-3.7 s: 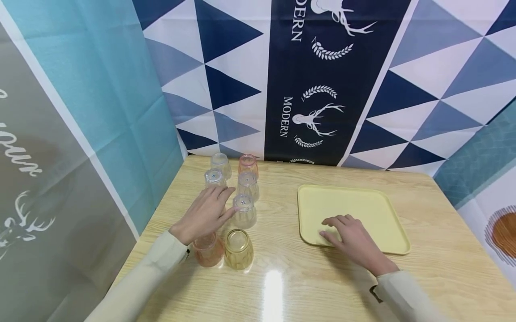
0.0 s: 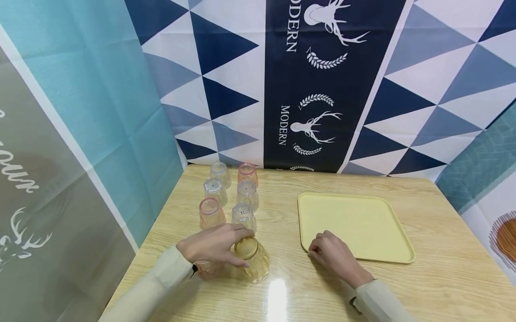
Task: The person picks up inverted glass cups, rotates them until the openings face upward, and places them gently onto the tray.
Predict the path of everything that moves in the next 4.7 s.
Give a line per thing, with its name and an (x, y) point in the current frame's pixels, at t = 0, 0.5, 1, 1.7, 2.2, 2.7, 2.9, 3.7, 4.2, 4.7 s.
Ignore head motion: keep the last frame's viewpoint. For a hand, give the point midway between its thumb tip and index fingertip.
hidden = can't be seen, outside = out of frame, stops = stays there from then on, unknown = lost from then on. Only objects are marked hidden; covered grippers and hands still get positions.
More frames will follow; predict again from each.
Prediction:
yellow glass cup: (252, 259) (254, 257) (257, 252) (262, 248) (267, 246) (272, 245) (274, 245) (282, 243) (285, 241) (288, 238)
left hand: (260, 250) (263, 249) (265, 245) (269, 240) (274, 238) (280, 238) (282, 238) (288, 236) (291, 234) (292, 232)

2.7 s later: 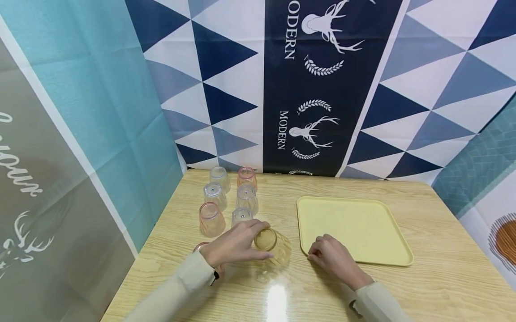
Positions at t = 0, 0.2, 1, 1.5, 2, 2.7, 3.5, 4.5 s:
yellow glass cup: (272, 248) (274, 248) (282, 245) (285, 244) (288, 241) (288, 239) (299, 231) (320, 224)
left hand: (280, 240) (282, 240) (288, 239) (291, 237) (292, 235) (292, 236) (295, 230) (300, 241)

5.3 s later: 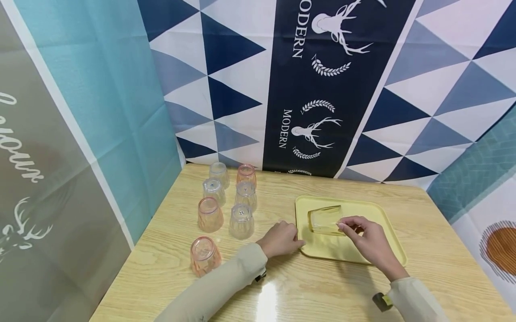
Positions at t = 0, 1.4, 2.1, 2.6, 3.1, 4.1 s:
yellow glass cup: (326, 221) (350, 207) (364, 204) (370, 203) (375, 204) (377, 202)
right hand: (347, 224) (367, 213) (379, 211) (384, 209) stops

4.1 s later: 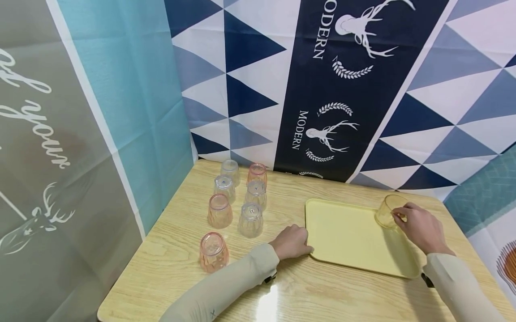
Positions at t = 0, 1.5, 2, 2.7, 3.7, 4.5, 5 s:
left hand: (315, 252) (315, 250) (315, 250) (315, 250) (314, 249) (302, 240) (261, 236)
right hand: (401, 217) (387, 219) (364, 231) (336, 250) (327, 260) stops

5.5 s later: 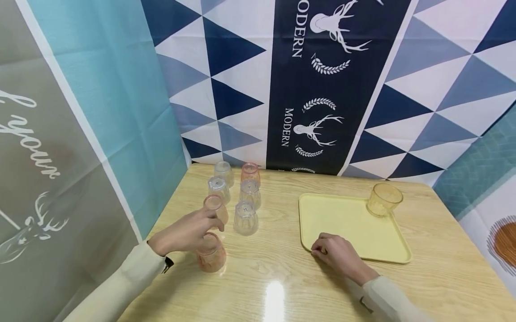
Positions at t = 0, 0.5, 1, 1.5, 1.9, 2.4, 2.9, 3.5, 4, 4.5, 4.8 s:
pink glass cup: (211, 253) (212, 253) (212, 253) (211, 255) (215, 254) (223, 250) (231, 250) (241, 249) (248, 245) (258, 244) (262, 244)
left hand: (227, 236) (220, 248) (220, 249) (219, 250) (222, 249) (229, 246) (237, 245) (248, 244) (255, 240) (263, 238) (267, 238)

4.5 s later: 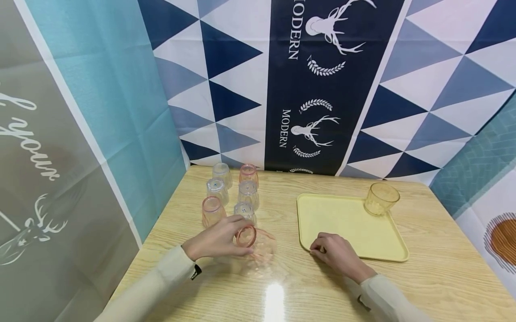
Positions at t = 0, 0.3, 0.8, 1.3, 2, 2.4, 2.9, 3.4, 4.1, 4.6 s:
pink glass cup: (256, 244) (260, 243) (269, 242) (277, 241) (284, 237) (287, 237) (289, 238) (292, 236) (310, 225) (321, 220)
left hand: (262, 238) (266, 238) (275, 237) (282, 236) (289, 234) (290, 234) (291, 239) (291, 238) (293, 239) (301, 241)

